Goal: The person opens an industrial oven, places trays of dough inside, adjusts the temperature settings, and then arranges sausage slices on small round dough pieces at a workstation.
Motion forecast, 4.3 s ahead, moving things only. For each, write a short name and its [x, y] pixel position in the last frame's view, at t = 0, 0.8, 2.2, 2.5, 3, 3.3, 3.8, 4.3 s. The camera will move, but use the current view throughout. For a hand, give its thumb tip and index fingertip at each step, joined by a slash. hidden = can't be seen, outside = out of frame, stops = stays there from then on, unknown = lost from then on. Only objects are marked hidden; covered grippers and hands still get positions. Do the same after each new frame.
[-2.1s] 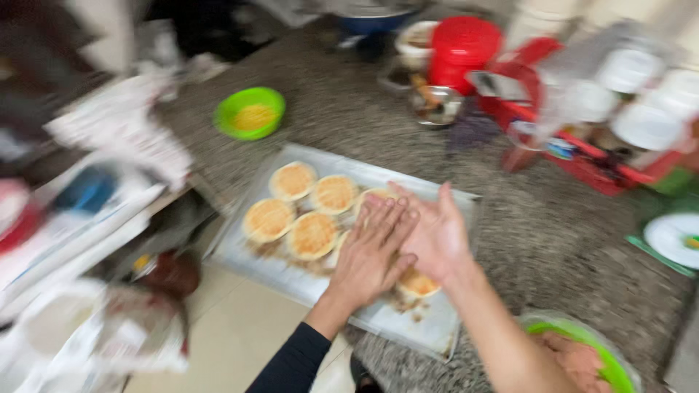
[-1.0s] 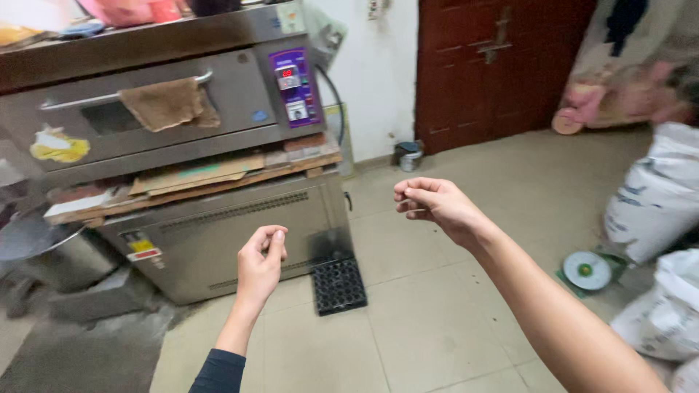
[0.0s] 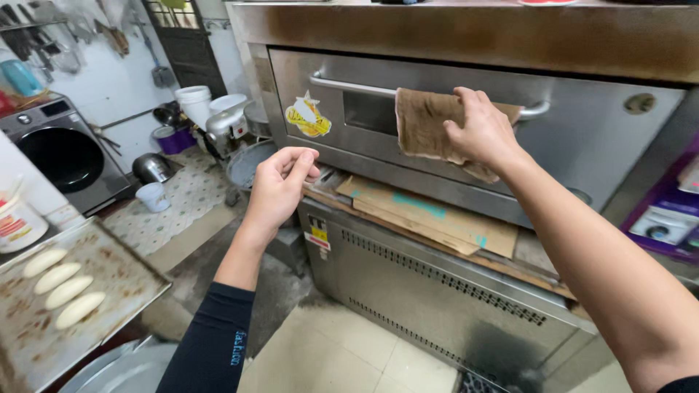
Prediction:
steel oven door with window: [448, 131] [426, 123] [454, 185] [507, 142] stops
brown towel: [442, 129] [472, 122] [475, 183] stops
baking tray with two large dough loaves: [2, 389] [2, 389] [2, 389] [2, 389] [2, 389] [2, 389] outside outside
left hand: [309, 156]/[316, 158] [384, 86]/[392, 91] [385, 198]/[390, 193] [322, 228]/[327, 226] outside outside outside outside
right hand: [446, 124]/[459, 88] [470, 122]/[484, 103] [400, 153]/[401, 155] [312, 163]/[315, 166] [68, 312]/[69, 311] outside [80, 381]/[77, 387] [69, 385]/[69, 384]

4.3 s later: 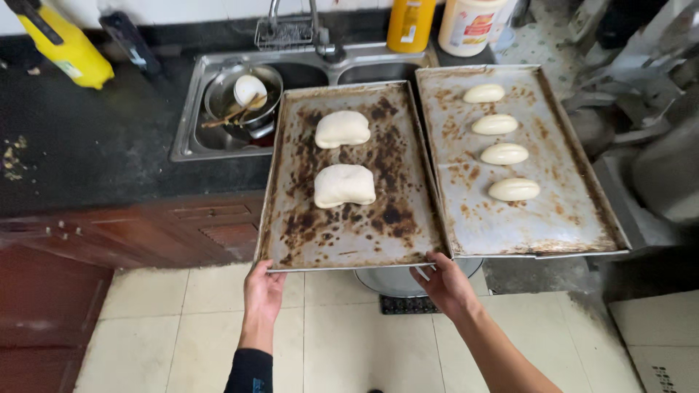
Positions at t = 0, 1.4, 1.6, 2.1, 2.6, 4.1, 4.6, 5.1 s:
baking tray with two large dough loaves: [349, 175] outside outside outside outside outside outside outside
left hand: [268, 259]/[272, 253] outside outside outside outside outside outside outside/[684, 112]
right hand: [431, 253]/[429, 251] outside outside outside outside outside outside outside

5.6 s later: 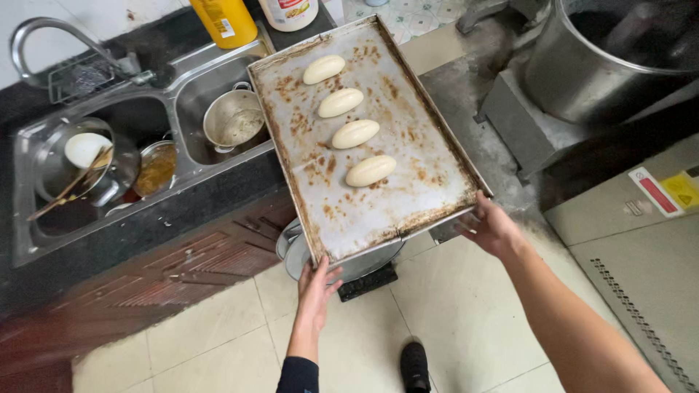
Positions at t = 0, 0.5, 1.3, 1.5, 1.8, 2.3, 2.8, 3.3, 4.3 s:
baking tray with four oval dough rolls: [363, 140] [368, 148] outside hidden hidden hidden hidden hidden hidden
left hand: [325, 259]/[322, 253] [318, 256]/[314, 243] [560, 316]/[576, 277] outside outside outside outside outside outside
right hand: [477, 191]/[466, 197] [473, 207]/[471, 204] outside unknown

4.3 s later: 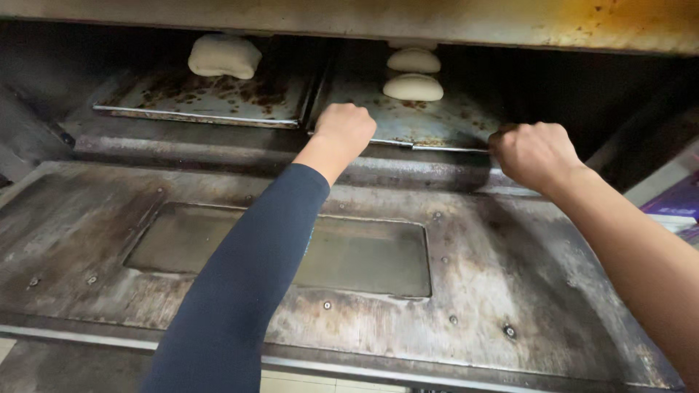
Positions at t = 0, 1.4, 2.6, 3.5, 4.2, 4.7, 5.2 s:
steel oven door with window: [317, 267] [303, 264] [255, 197] [564, 268] stops
brown towel: [346, 374] [346, 374] [398, 214] [429, 264] stops
baking tray with four oval dough rolls: [415, 100] [273, 284] hidden hidden hidden hidden hidden
black oven temperature knob: [592, 262] [592, 262] [592, 262] [592, 262] [624, 237] [637, 252] [652, 263]
left hand: [356, 131]/[355, 134] [223, 326]/[233, 317] [172, 163]/[187, 162] [202, 205]/[211, 203] [566, 300]/[562, 287] [562, 291]/[557, 281] [562, 293]/[557, 286]
right hand: [500, 149]/[510, 159] outside [343, 227]/[351, 171] [447, 291]/[472, 236] [620, 245]/[630, 249] [626, 249]/[621, 261] [630, 251]/[623, 262]

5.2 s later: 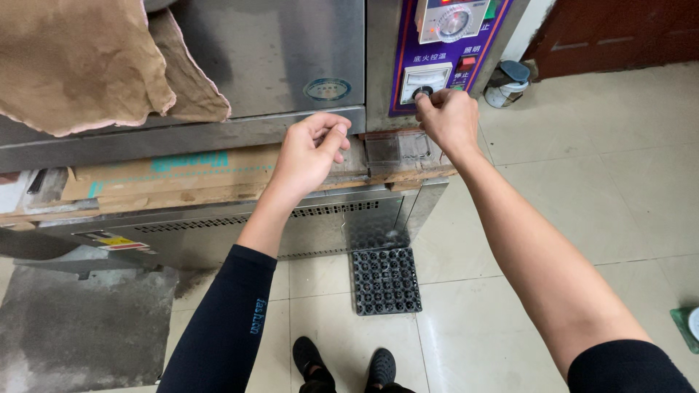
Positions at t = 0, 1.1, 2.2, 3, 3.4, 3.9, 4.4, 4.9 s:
left hand: [343, 128]/[349, 127] [341, 134]/[345, 132] [510, 251]/[521, 209] outside unknown
right hand: [420, 93]/[424, 107] [454, 91]/[451, 115] [461, 178]/[409, 170] outside unknown

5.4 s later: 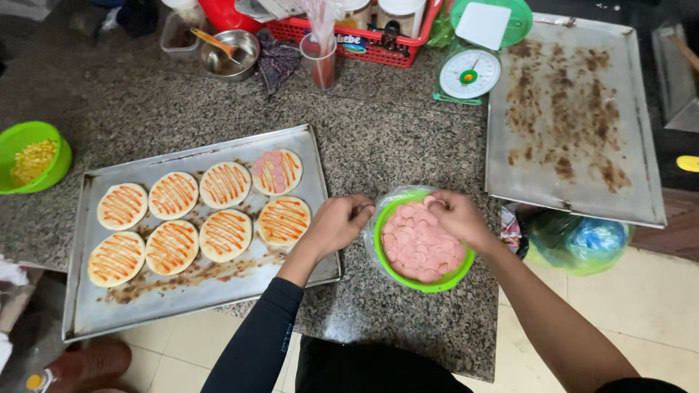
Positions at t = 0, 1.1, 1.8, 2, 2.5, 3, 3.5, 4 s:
handful of pink sausage slices: [435, 203] [374, 211] [371, 208] [372, 209] [371, 220] [368, 228] [366, 234] [347, 230]
pink sausage slice: hidden hidden hidden [352, 194] [328, 197] [311, 200] [313, 205] [308, 192]
left hand: [372, 210]/[371, 206] [355, 217]/[357, 207] [352, 203]/[353, 197] [349, 201]/[352, 197] [295, 205]/[293, 209] [311, 209]/[308, 206] [313, 205]/[307, 206] [324, 220]/[327, 213]
right hand: [430, 204]/[425, 203] [372, 201]/[359, 199] [367, 200]/[362, 201] [368, 202]/[363, 202] [367, 213]/[364, 211] [363, 221]/[360, 219] [361, 225]/[359, 224] [341, 225]/[338, 222]

